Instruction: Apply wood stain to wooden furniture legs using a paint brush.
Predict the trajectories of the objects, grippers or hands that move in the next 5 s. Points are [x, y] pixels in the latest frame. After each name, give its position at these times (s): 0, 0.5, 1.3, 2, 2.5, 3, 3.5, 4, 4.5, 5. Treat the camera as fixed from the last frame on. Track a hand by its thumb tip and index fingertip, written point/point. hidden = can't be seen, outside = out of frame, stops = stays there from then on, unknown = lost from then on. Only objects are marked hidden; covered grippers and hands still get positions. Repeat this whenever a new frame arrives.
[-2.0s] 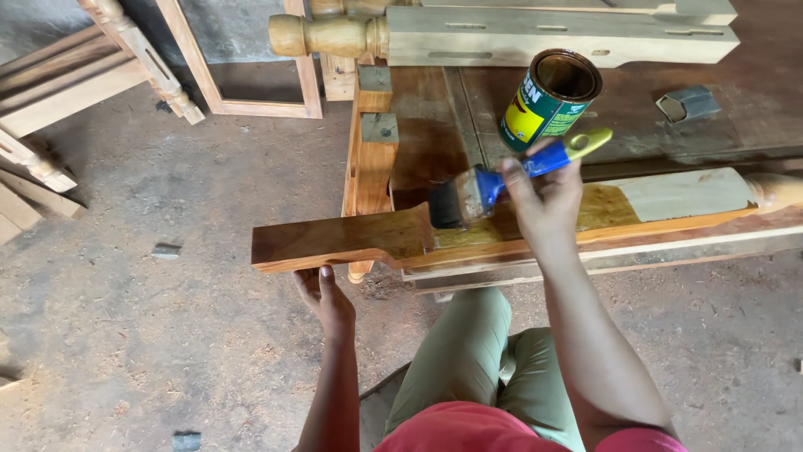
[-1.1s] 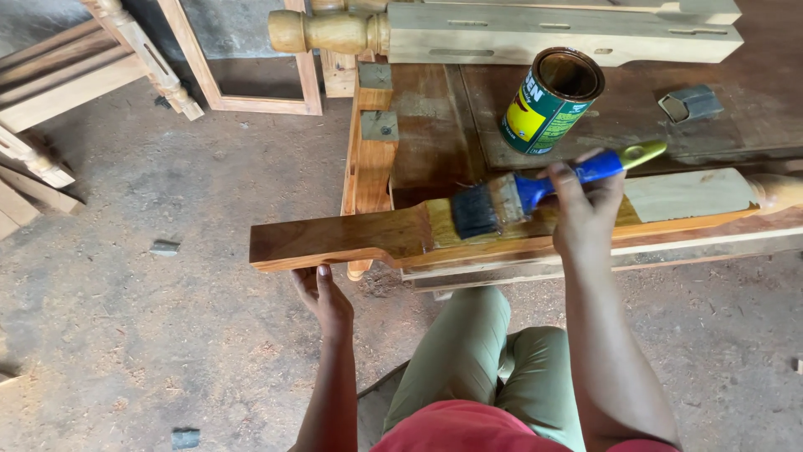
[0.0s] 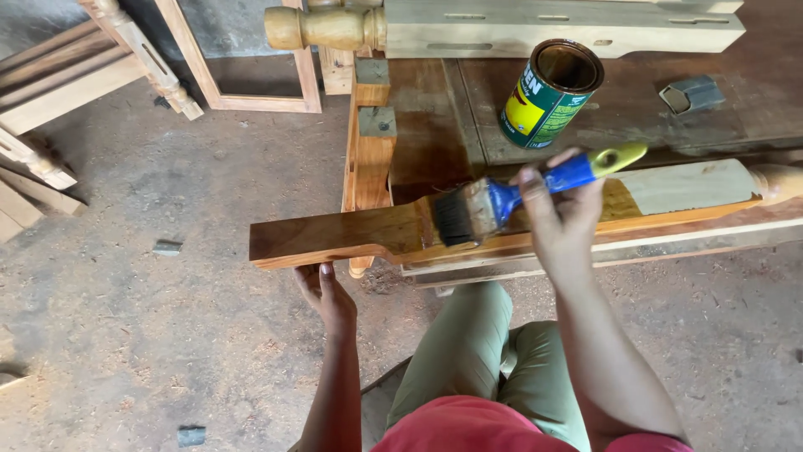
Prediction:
blue-handled paint brush: [524, 191] [544, 196] [598, 189] [638, 201] [632, 180] [511, 179] [537, 164] [674, 178] [721, 190] [715, 173]
right hand: [529, 177]/[555, 164] [550, 180]/[574, 167] [606, 172]/[634, 169] [646, 195]/[671, 187] [613, 176]/[637, 171] [499, 171]/[526, 159] [537, 147]/[568, 135] [679, 169]/[714, 161] [723, 179]/[761, 156] [707, 171]/[731, 162]

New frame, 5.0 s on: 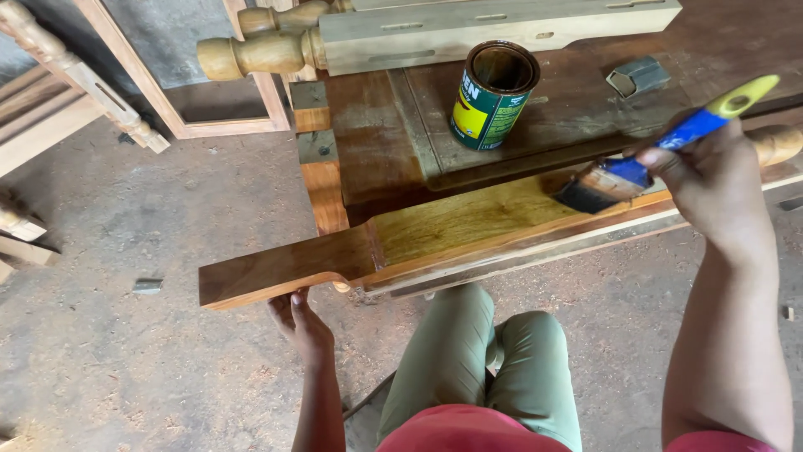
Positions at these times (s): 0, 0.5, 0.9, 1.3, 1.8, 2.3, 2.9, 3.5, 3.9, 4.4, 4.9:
blue-handled paint brush: [652, 156] [686, 157] [773, 127] [567, 168] [671, 139] [794, 93] [780, 111] outside outside [673, 156] outside
long turned wooden leg: [489, 218] [486, 222] [481, 222] [472, 223] stops
left hand: [294, 296]/[274, 279] [295, 294]/[272, 277] [279, 308]/[281, 282] [272, 314]/[276, 282] [270, 307]/[272, 277] [275, 307]/[277, 279] [271, 313]/[274, 285] [272, 315]/[273, 285] [275, 316]/[274, 289] [272, 313]/[274, 286] [279, 308]/[275, 284]
right hand: [645, 154]/[666, 144] [688, 149]/[702, 141] [760, 125]/outside [548, 164]/[577, 150] [674, 123]/[709, 101] [802, 70]/outside [800, 103]/outside outside outside [663, 151]/[684, 149] [802, 131]/outside

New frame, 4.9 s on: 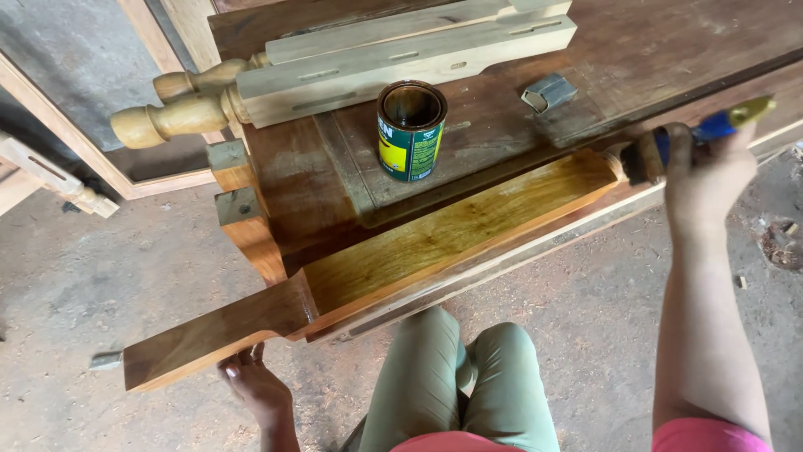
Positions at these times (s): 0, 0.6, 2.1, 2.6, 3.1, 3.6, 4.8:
blue-handled paint brush: [688, 138] [523, 158] [652, 144] [446, 254] [653, 167] [494, 211] [430, 176]
left hand: [228, 367]/[225, 342] [224, 369]/[221, 344] [183, 392]/[202, 337] [185, 380]/[209, 334] [177, 389]/[205, 335] [166, 390]/[193, 334] [156, 384]/[184, 330]
right hand: [686, 136]/[706, 126] [517, 149]/[538, 133] [647, 136]/[670, 124] [433, 251]/[450, 252] [660, 157]/[678, 150] [473, 215]/[491, 196] [429, 186]/[427, 169]

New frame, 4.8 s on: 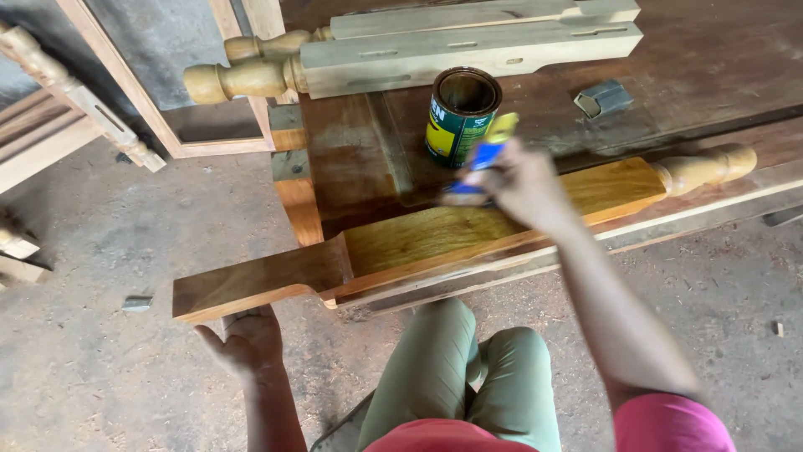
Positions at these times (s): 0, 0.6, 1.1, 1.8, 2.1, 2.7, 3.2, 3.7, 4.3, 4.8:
blue-handled paint brush: [477, 166] [591, 172] [683, 153] [348, 222] [302, 214] [244, 236] [134, 266] [322, 209] [542, 43] [505, 88]
long turned wooden leg: [458, 236] [456, 237] [457, 235] [457, 229] [440, 242] [430, 253] [425, 250] [424, 243] [440, 242] [458, 235]
left hand: [192, 327]/[221, 283] [192, 333]/[220, 282] [201, 332]/[229, 281] [207, 319]/[244, 269] [216, 318]/[249, 279] [217, 322]/[244, 288] [220, 321]/[245, 292] [215, 321]/[245, 283] [206, 322]/[235, 286] [206, 320]/[231, 283]
right hand: [474, 175]/[474, 159] [591, 166]/[612, 154] [677, 150]/[703, 145] [331, 231]/[351, 211] [288, 217]/[304, 196] [243, 245]/[240, 229] [126, 271]/[131, 257] [329, 216]/[314, 199] [561, 47]/[563, 45] [504, 97]/[514, 100]

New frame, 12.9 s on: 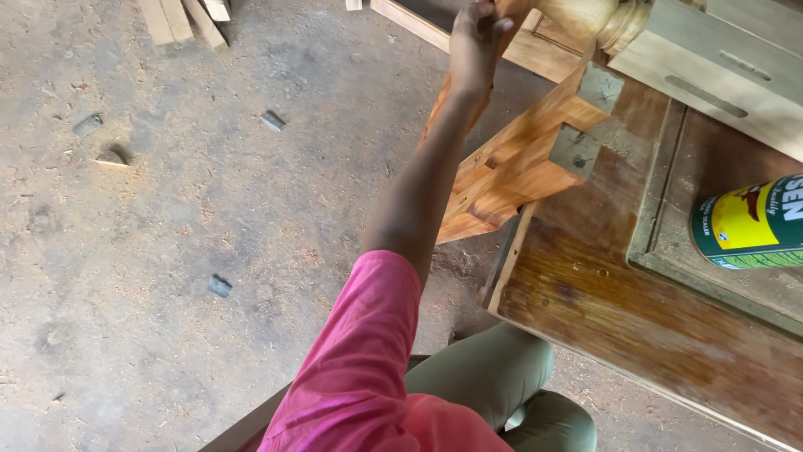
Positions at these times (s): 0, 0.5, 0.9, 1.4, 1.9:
long turned wooden leg: [483, 56] [520, 82] [549, 98] [543, 106] [538, 94]
stained wooden leg with end hole: [512, 195] [512, 195] [512, 195] [521, 283] [527, 203]
stained wooden leg: [521, 138] [521, 138] [521, 138] [488, 205] [517, 149]
left hand: [508, 21]/[492, 11] [534, 53]/[534, 42] [563, 74]/[561, 60] [550, 89]/[550, 75] [558, 47]/[564, 61]

